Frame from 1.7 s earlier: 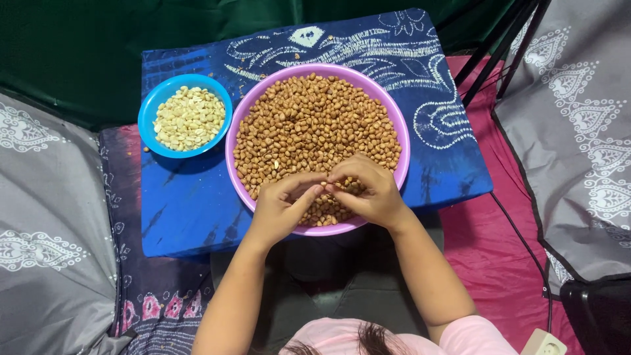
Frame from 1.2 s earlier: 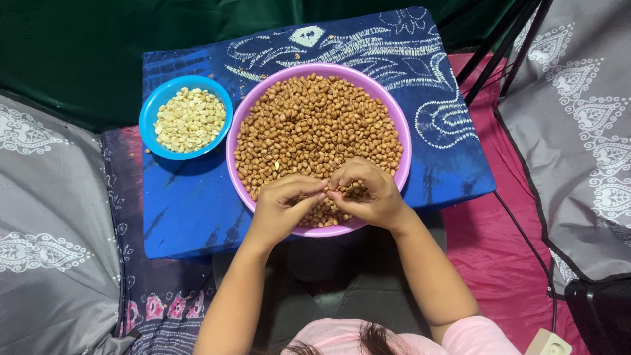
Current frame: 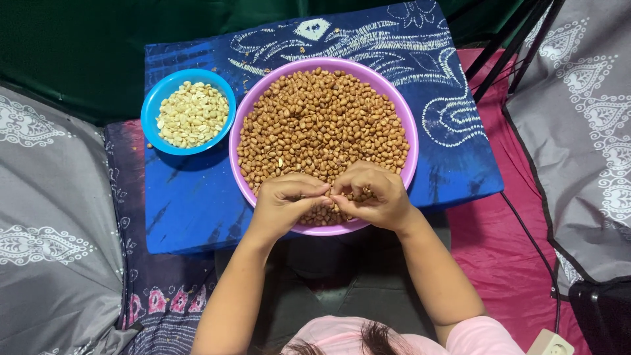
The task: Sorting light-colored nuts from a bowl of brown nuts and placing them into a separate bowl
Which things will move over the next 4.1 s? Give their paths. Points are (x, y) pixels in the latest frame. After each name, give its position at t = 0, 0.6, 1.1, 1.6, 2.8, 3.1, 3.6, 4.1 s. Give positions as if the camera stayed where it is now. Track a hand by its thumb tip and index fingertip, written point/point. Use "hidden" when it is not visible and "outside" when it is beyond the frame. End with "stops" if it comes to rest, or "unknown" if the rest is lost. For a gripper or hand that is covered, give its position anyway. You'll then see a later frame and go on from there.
left hand: (330, 201)/(327, 193) (327, 195)/(328, 186) (324, 191)/(325, 179) (329, 195)/(327, 180) (326, 194)/(328, 178) (326, 192)/(325, 180) (332, 198)/(328, 186) (334, 194)/(331, 191)
right hand: (330, 195)/(354, 199) (329, 189)/(325, 182) (330, 193)/(329, 187) (331, 187)/(331, 186) (338, 183)/(334, 184) (331, 186)/(329, 183) (331, 188)/(330, 183) (332, 188)/(336, 189)

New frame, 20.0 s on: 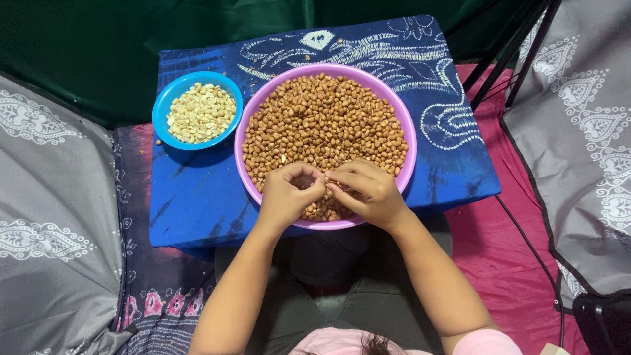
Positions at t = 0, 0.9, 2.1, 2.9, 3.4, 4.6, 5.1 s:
left hand: (323, 182)/(323, 179) (326, 185)/(324, 181) (328, 183)/(332, 176) (330, 181)/(333, 174) (331, 183)/(329, 173) (333, 188)/(333, 177) (328, 179)/(326, 165)
right hand: (329, 184)/(327, 177) (329, 186)/(326, 180) (334, 184)/(332, 177) (337, 180)/(333, 176) (334, 178)/(334, 178) (345, 175)/(339, 177) (335, 176)/(335, 175)

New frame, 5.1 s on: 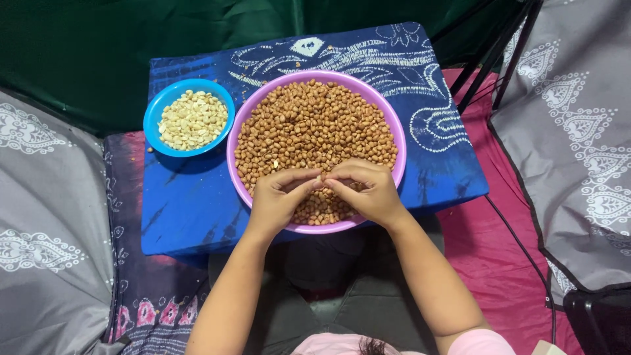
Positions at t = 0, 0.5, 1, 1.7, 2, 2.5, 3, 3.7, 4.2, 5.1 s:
left hand: (320, 184)/(318, 169) (325, 184)/(325, 174) (327, 190)/(328, 178) (320, 186)/(322, 173) (323, 187)/(326, 171) (320, 187)/(322, 172) (324, 187)/(324, 173) (315, 177)/(317, 166) (320, 181)/(321, 172) (322, 185)/(319, 181)

